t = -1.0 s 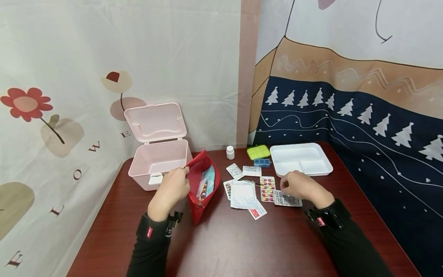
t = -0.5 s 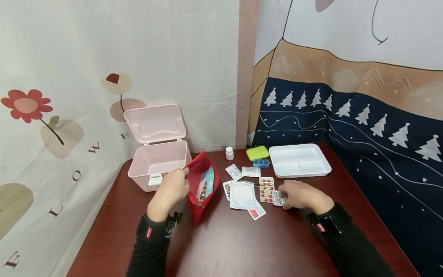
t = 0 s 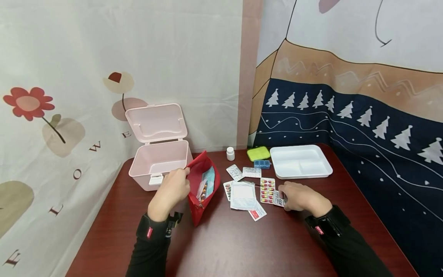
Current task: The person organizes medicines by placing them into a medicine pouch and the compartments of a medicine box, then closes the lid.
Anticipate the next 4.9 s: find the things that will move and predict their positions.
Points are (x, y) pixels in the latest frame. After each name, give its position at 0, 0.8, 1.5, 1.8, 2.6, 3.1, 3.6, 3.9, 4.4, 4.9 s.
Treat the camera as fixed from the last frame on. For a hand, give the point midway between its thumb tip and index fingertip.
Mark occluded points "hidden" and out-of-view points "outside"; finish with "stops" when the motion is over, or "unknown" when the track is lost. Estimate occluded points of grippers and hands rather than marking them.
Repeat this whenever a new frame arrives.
silver blister pack of green capsules: (282, 199) (290, 196) (279, 184) (271, 179) (233, 173) (211, 175) (205, 181) (204, 184) (202, 188) (203, 188)
right hand: (286, 206) (293, 197) (285, 182) (278, 177) (241, 173) (218, 175) (208, 179) (207, 182) (206, 186) (207, 181)

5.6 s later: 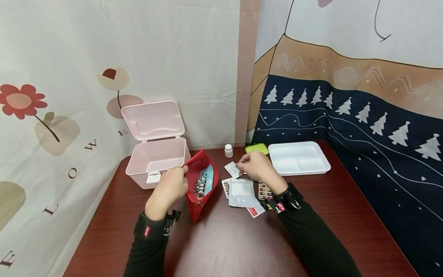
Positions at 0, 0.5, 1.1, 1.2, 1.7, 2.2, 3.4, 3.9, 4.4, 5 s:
thin black tweezers: (254, 182) (254, 182) hidden hidden hidden hidden (252, 180) (253, 176) (239, 170) (216, 169)
right hand: (239, 168) (257, 173) (257, 192) (257, 194) (258, 195) (257, 194) (256, 183) (258, 179) (247, 175) (223, 173)

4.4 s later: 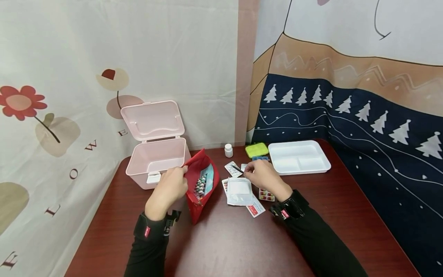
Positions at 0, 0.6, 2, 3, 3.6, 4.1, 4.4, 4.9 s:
thin black tweezers: (239, 170) (216, 169) (206, 170) hidden hidden hidden hidden hidden
right hand: (247, 175) (223, 173) (208, 172) (259, 168) (275, 186) (272, 187) stops

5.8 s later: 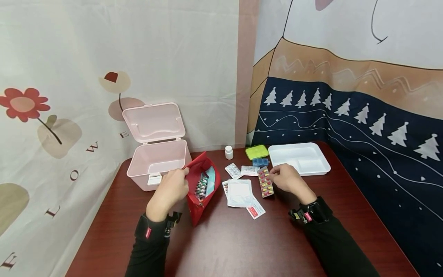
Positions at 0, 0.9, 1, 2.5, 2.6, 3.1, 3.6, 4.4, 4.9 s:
blister pack of red and yellow capsules: (265, 182) (237, 171) (231, 170) (201, 187) stops
right hand: (272, 177) (243, 167) (237, 166) (203, 183) (202, 183) (214, 176) (242, 171) (256, 189) (255, 196)

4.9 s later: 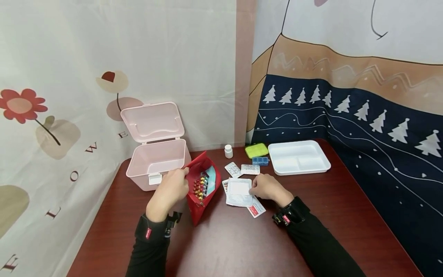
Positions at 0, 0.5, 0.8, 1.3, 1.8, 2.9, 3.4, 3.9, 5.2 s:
white square dressing packet: (239, 192) (242, 191) (242, 190) (242, 191) (245, 187) (230, 173) (211, 177) (209, 176) (200, 185)
right hand: (255, 195) (256, 190) (252, 190) (256, 187) (256, 182) (242, 166) (221, 166) (219, 164) (211, 173)

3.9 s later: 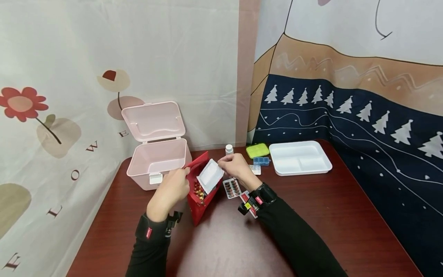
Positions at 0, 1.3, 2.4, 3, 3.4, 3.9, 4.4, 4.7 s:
white square dressing packet: (210, 176) (201, 185) stops
red and white wipe sachets: (250, 203) (250, 203) (250, 203) (254, 204) (254, 202) (255, 195) stops
right hand: (220, 164) (212, 173) (252, 187) (251, 201) (252, 198) (253, 196) stops

